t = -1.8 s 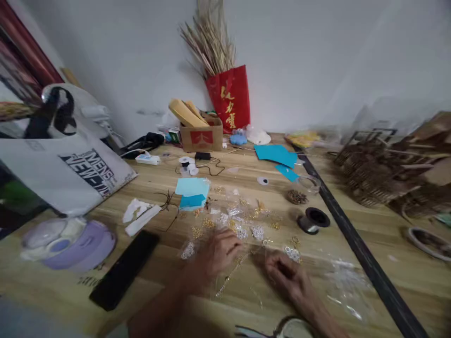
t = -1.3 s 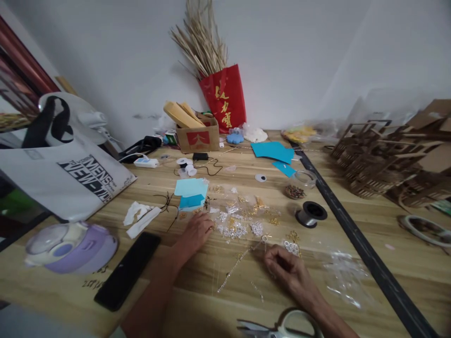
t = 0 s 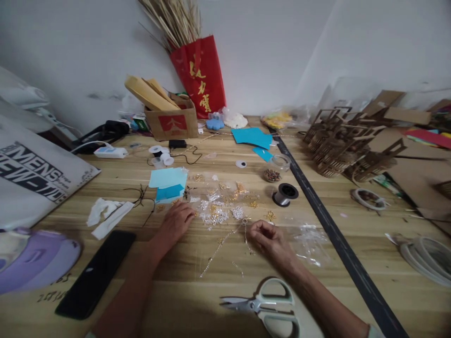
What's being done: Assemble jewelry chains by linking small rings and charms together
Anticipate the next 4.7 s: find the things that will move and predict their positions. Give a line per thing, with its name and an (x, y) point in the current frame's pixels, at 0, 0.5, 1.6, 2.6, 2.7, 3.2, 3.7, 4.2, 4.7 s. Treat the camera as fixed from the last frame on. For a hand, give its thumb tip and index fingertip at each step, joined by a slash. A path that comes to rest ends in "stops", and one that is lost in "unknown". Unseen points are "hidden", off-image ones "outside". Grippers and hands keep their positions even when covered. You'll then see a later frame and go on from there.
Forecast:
thin beaded jewelry chain: (234, 231) (233, 231) (233, 232) (234, 233) (234, 234) (236, 240) stops
small dark bead charm: hidden hidden (198, 210) (227, 235) (230, 237) (234, 244) (237, 246) hidden hidden
left hand: (193, 214)/(194, 219) (196, 215)/(196, 221) (198, 211)/(198, 213) (230, 238)/(226, 237) (232, 240)/(227, 240) (230, 247)/(233, 249) (236, 249)/(236, 248) (239, 251)/(237, 248) (238, 249)/(237, 252)
right hand: (250, 232)/(253, 237) (250, 232)/(253, 236) (250, 232)/(253, 237) (243, 240)/(247, 245) (241, 242)/(245, 249) (241, 245)/(242, 251) (240, 247)/(240, 253) (238, 249)/(240, 255) (239, 249)/(240, 257)

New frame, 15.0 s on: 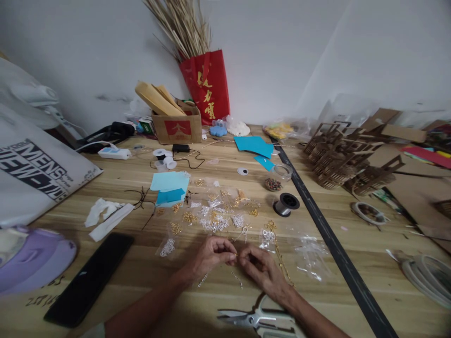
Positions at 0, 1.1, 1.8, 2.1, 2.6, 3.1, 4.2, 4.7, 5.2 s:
right hand: (241, 259)/(242, 268) (241, 257)/(245, 268) (238, 259)/(241, 268) (238, 258)/(240, 266) (243, 252)/(238, 257) (242, 256)/(242, 263) (251, 270)/(242, 261) (251, 264)/(249, 263) (246, 268)/(245, 262)

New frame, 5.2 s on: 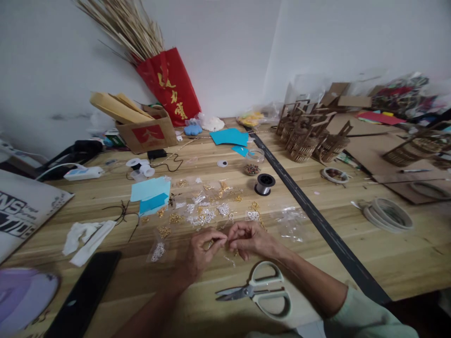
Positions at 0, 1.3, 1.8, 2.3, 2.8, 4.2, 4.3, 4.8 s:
thin beaded jewelry chain: (227, 236) (230, 219) (229, 220) (228, 220) (227, 222) (223, 236) stops
left hand: (226, 239)/(228, 243) (228, 257)/(226, 261) (227, 257)/(225, 262) (228, 260)/(228, 265) (228, 257)/(227, 258) (225, 249)/(225, 235) (225, 249)/(224, 236) (225, 251)/(225, 239)
right hand: (229, 247)/(230, 243) (241, 224)/(244, 229) (239, 224)/(242, 228) (236, 227)/(240, 232) (234, 230)/(238, 235) (223, 248)/(221, 252) (224, 249)/(220, 253) (226, 247)/(226, 254)

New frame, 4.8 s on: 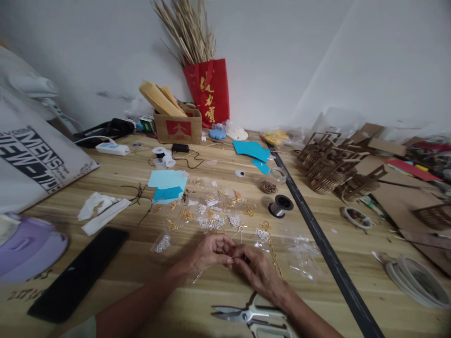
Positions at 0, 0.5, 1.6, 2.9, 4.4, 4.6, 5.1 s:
thin beaded jewelry chain: (234, 246) (235, 247) (239, 234) (238, 246) stops
left hand: (235, 264)/(234, 251) (237, 265)/(234, 258) (230, 251)/(227, 252) (236, 256)/(234, 258) (236, 258)/(234, 262) stops
right hand: (236, 259)/(234, 267) (237, 259)/(236, 264) (259, 258)/(260, 260) (237, 257)/(241, 266) (236, 261)/(240, 267) stops

